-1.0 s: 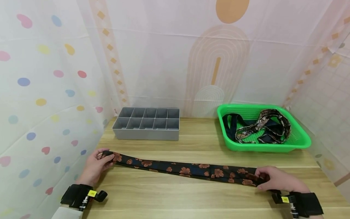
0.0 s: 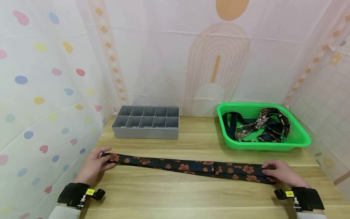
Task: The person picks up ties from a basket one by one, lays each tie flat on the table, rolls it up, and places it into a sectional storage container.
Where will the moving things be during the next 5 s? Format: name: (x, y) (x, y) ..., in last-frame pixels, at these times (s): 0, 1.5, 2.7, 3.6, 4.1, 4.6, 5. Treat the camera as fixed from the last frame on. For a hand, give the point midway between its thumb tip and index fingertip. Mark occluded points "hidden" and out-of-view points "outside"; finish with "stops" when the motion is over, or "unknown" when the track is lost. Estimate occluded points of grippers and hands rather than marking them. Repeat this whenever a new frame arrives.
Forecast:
dark tie with orange flowers: (189, 167) (203, 168) (200, 167) (203, 167) (205, 167) (207, 167) (208, 167)
left hand: (104, 152) (117, 159) (119, 160) (118, 159) (124, 157) (133, 162) (133, 162)
right hand: (253, 170) (277, 165) (197, 151) (136, 164) (136, 164) (142, 158) (147, 162)

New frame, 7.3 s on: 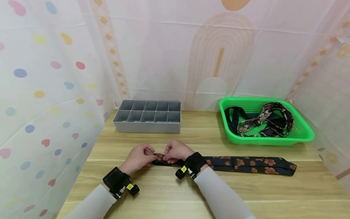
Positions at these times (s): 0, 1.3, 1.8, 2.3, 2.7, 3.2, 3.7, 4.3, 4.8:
dark tie with orange flowers: (216, 163) (221, 163) (223, 163) (221, 163) (222, 162) (222, 161) (221, 161) (179, 157) (180, 157)
left hand: (149, 155) (164, 154) (162, 159) (161, 160) (164, 160) (167, 160) stops
right hand: (157, 157) (166, 156) (167, 157) (164, 159) (172, 162) (172, 158) (173, 158) (174, 157) (176, 158)

